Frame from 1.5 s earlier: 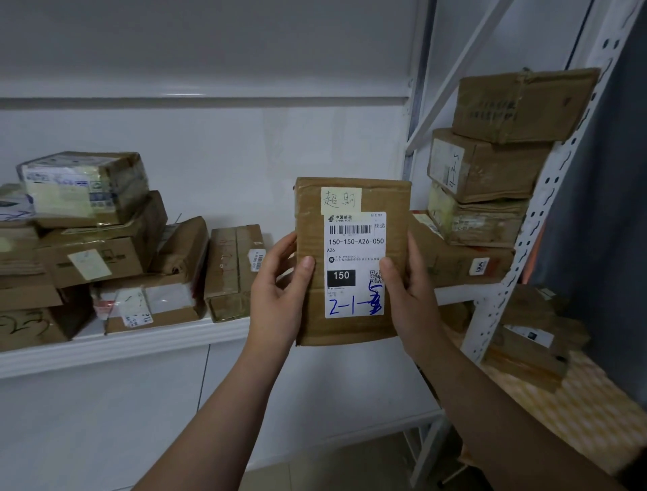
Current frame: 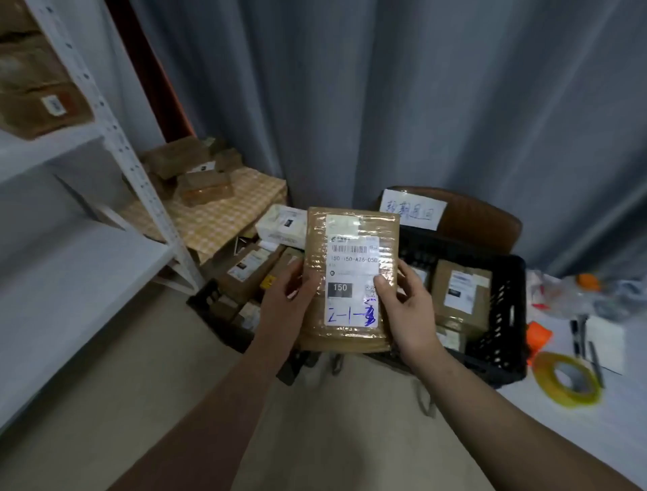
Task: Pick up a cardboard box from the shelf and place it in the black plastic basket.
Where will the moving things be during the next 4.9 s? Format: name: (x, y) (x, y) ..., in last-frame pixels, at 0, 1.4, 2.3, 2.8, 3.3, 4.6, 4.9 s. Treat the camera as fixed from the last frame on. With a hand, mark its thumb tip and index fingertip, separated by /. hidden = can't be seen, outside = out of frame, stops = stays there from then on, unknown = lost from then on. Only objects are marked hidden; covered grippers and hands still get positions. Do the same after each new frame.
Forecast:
flat cardboard box with 150 label: (350, 280) (375, 258) (377, 244) hidden hidden hidden hidden
left hand: (321, 274)/(317, 254) (348, 258)/(343, 252) (330, 249)/(325, 242) (168, 196)/(166, 181) outside outside outside
right hand: (376, 277)/(391, 254) (380, 270)/(394, 253) (370, 245)/(369, 235) (229, 183)/(224, 178) outside outside outside

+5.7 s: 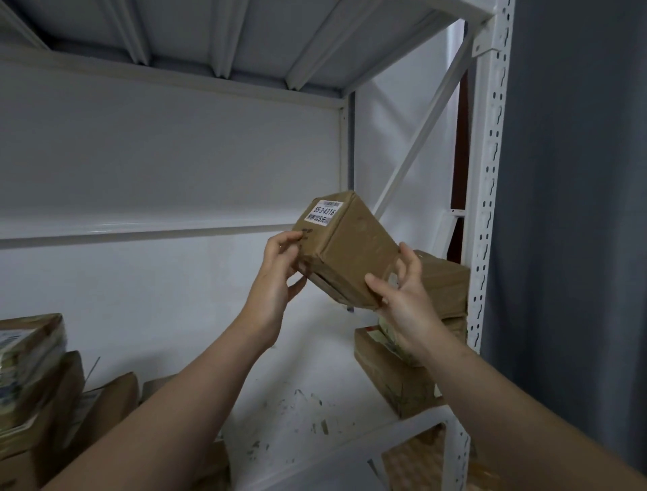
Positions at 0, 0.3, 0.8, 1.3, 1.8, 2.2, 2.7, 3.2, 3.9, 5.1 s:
small brown cardboard box with printed labels: (346, 248) (334, 254) (337, 270) (279, 315) (180, 362) (176, 379) (185, 388) (154, 388) stops
cardboard box marked 4-3-5: (441, 283) (441, 283) (441, 283) (441, 283) (441, 283) (441, 283) (441, 283) (441, 283) (423, 275) (395, 252)
left hand: (300, 242)/(308, 234) (331, 290)/(291, 232) (300, 274)/(279, 254) (233, 285)/(248, 296) (132, 350)/(132, 321) (96, 389)/(139, 363) (153, 355)/(168, 327) (357, 328)/(357, 290) (395, 285)/(406, 279) (408, 291)/(365, 238)
right hand: (367, 274)/(396, 242) (382, 257)/(389, 244) (355, 275)/(376, 250) (288, 352)/(310, 271) (148, 423)/(189, 344) (164, 398)/(167, 362) (201, 365)/(206, 322) (414, 321)/(417, 293) (416, 286)/(451, 274) (433, 268)/(425, 247)

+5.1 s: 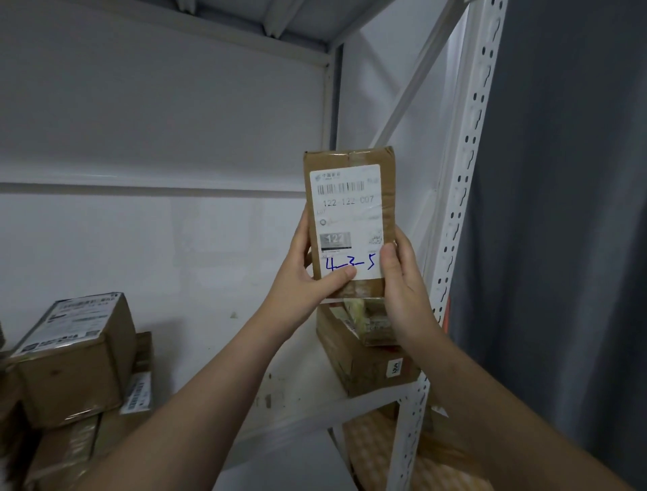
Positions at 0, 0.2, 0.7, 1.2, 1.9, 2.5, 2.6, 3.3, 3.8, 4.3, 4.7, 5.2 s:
cardboard box marked 4-3-5: (351, 223) (336, 233) (223, 318) (185, 369) stops
yellow-taped cardboard box marked 2-1-8: (368, 320) (368, 320) (368, 320) (368, 320) (368, 320) (388, 306) (388, 306) (378, 279) (374, 280) (316, 295) (274, 338) (249, 362)
left hand: (356, 265)/(316, 204) (339, 281)/(300, 230) (233, 384)/(206, 331) (168, 399)/(168, 367) (266, 356)/(261, 330) (379, 307)/(362, 283) (378, 300)/(366, 295) (356, 316)/(347, 308) (336, 317)/(337, 303) (290, 330)/(282, 306) (197, 388)/(203, 354) (182, 395)/(194, 361)
right hand: (382, 241)/(379, 218) (373, 254)/(364, 231) (242, 339)/(251, 318) (200, 361)/(203, 348) (310, 336)/(309, 324) (414, 321)/(417, 296) (412, 321)/(415, 299) (411, 314)/(421, 319) (411, 312)/(412, 294) (335, 322)/(355, 300) (289, 340)/(305, 320) (272, 357)/(280, 345)

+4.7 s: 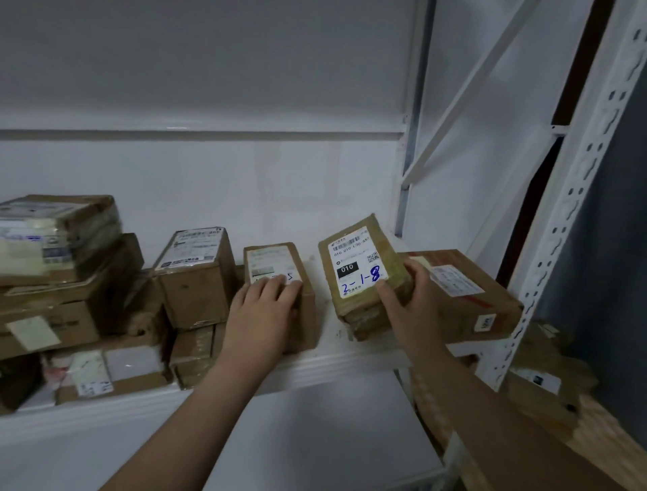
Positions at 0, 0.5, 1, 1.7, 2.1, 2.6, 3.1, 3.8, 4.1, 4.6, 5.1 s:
yellow-taped cardboard box marked 2-1-8: (364, 275) (336, 296) (337, 298) (337, 298) (337, 298) (337, 298) (337, 298) (337, 298) (337, 298) (337, 298) hidden
cardboard box with red print: (463, 294) (463, 294) (463, 294) (459, 299) (467, 292) (460, 204) (442, 242) (464, 278) (506, 384) outside hidden
left hand: (292, 313)/(295, 285) (280, 317)/(288, 290) (365, 305)/(361, 283) (442, 345)/(449, 312) (444, 335)/(434, 306) (421, 238)/(353, 199) (386, 229)/(367, 196) (402, 265)/(377, 231) (451, 395)/(414, 300) outside unknown
right hand: (377, 279)/(393, 261) (357, 295)/(363, 285) (406, 299)/(408, 286) (512, 310)/(514, 319) (500, 331)/(510, 319) (465, 277)/(493, 251) (494, 273)/(516, 235) (507, 303)/(552, 274) (564, 438)/(625, 409) outside unknown

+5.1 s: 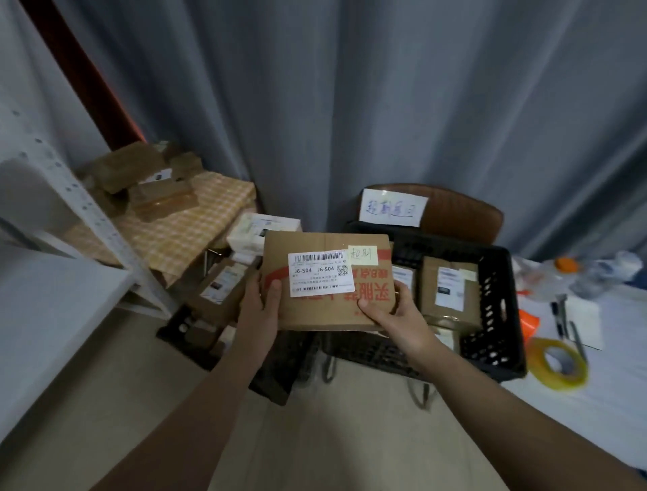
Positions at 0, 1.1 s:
cardboard box with red print: (328, 280) (449, 278)
left hand: (276, 277)/(263, 262) (428, 279)/(417, 268)
right hand: (359, 301)/(381, 278) (461, 279)/(478, 259)

